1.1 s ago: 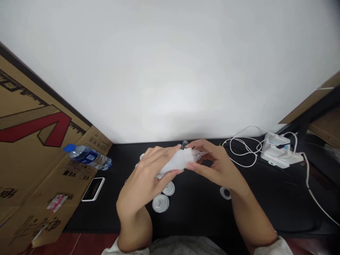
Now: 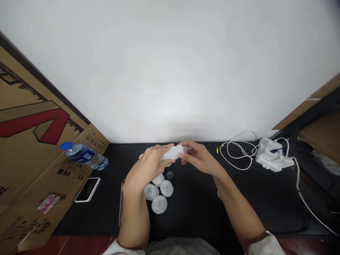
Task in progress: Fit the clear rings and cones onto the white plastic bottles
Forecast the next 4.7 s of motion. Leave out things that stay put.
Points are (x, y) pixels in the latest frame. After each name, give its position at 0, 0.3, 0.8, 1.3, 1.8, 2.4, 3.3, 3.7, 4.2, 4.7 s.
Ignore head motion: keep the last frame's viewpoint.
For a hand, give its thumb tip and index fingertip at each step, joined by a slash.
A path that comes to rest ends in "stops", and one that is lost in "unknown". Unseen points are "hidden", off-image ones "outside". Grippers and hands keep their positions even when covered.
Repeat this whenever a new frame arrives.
white plastic bottle: (170, 154) (165, 154) (156, 155) (158, 154) (171, 159) (178, 164) (172, 167) (182, 171) (182, 166) (170, 156)
clear ring with cone tip: (182, 149) (175, 147) (165, 146) (170, 147) (187, 153) (197, 157) (191, 160) (200, 164) (199, 159) (193, 152)
clear dome cap: hidden hidden (178, 150) (184, 151) (197, 153) (205, 155) (200, 159) (213, 162) (208, 157) (204, 151)
left hand: (173, 158)/(175, 145) (168, 159)/(168, 149) (158, 160)/(158, 154) (161, 159)/(163, 146) (176, 165)/(176, 150) (178, 169)/(182, 153) (170, 173)/(177, 156) (186, 175)/(189, 160) (186, 172)/(186, 153) (171, 163)/(169, 146)
right hand: (177, 155)/(177, 148) (182, 147)/(178, 139) (175, 154)/(178, 148) (184, 153)/(182, 145) (199, 160)/(196, 149) (206, 162)/(201, 149) (197, 169)/(196, 153) (198, 181)/(195, 156) (195, 172)/(193, 152) (189, 168)/(197, 141)

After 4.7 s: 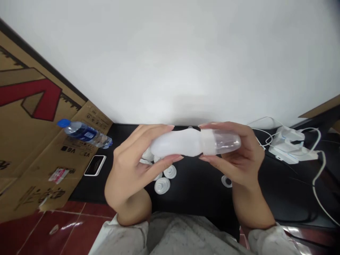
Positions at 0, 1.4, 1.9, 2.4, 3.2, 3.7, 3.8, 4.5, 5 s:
white plastic bottle: (176, 145) (114, 136) (155, 127) (158, 136) stops
clear ring with cone tip: (209, 142) (93, 124) (151, 120) hidden hidden hidden hidden hidden hidden
clear dome cap: (227, 142) (73, 119) (149, 118) (151, 124) (155, 133) stops
clear ring: (227, 181) (227, 181) (227, 181) (227, 181) (220, 178) (200, 159) (200, 158) (199, 162) (195, 158)
clear cone tip: hidden (173, 158) (179, 157) (192, 163) (193, 163) (199, 161) (200, 161) (209, 159) (201, 159)
left hand: (177, 152)/(176, 130) (122, 135)/(101, 110) (158, 126)/(153, 118) (158, 139)/(157, 131) (203, 210)/(213, 208) (194, 165)/(199, 162) (194, 166)/(199, 162) (199, 166)/(201, 165) (196, 163)/(195, 160)
right hand: (200, 160)/(217, 126) (173, 159)/(171, 160) (180, 157)/(179, 159) (194, 163)/(191, 164) (216, 177)/(216, 170) (199, 164)/(196, 156) (197, 165)/(194, 161) (212, 152)/(212, 156) (202, 162)/(200, 157)

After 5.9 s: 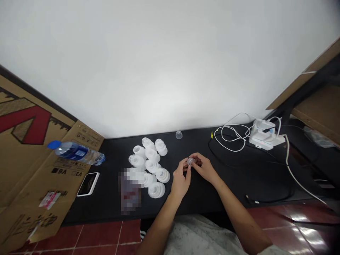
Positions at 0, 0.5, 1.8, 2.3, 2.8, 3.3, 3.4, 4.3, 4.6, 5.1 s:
clear ring: (190, 161) (190, 162) (194, 162) (197, 158) (198, 158) (198, 157) (198, 157) (193, 162) stops
clear cone tip: (192, 161) (191, 163) (193, 160) (196, 155) (196, 154) (197, 153) (197, 153) (195, 156) (193, 156) (196, 156)
white plastic bottle: (140, 152) (140, 152) (140, 152) (140, 152) (139, 150) (121, 142) (134, 154) (190, 173) (190, 174) (189, 179)
left hand: (190, 166)/(189, 158) (190, 167)/(190, 160) (194, 171)/(196, 160) (149, 171)/(154, 168) (145, 147)/(141, 143) (119, 150)/(107, 142) (126, 164)/(114, 155) (194, 172)/(190, 167) (195, 173)/(189, 168) (187, 168)/(198, 169)
right hand: (191, 162)/(190, 159) (193, 163)/(193, 162) (195, 162)/(188, 158) (197, 157)/(192, 155) (198, 157)/(193, 155) (199, 158)/(193, 153) (199, 158)/(193, 153) (195, 165)/(192, 155) (195, 162)/(190, 158) (198, 163)/(194, 159)

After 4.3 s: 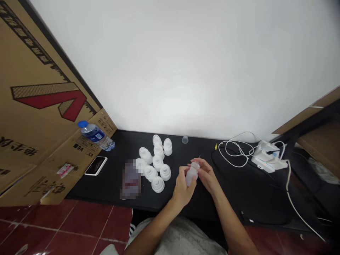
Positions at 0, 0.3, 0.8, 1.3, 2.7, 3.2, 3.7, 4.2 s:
clear ring: (195, 166) (194, 167) (196, 166) (195, 165) (196, 167) (199, 167) (201, 166) (188, 161)
clear cone tip: (198, 161) (196, 161) (199, 162) (197, 161) (197, 163) (200, 164) (203, 163) (188, 157)
left hand: (195, 176)/(191, 170) (195, 177)/(191, 171) (189, 170)/(199, 174) (195, 176)/(189, 169) (194, 179)/(191, 171) (195, 179)/(191, 169) (196, 182)/(194, 174) (188, 177)/(190, 174)
right hand: (197, 169)/(195, 160) (197, 166)/(193, 162) (200, 168)/(197, 164) (198, 166)/(195, 154) (199, 171)/(197, 162) (202, 169)/(197, 160) (209, 160)/(204, 154) (185, 144)/(184, 136)

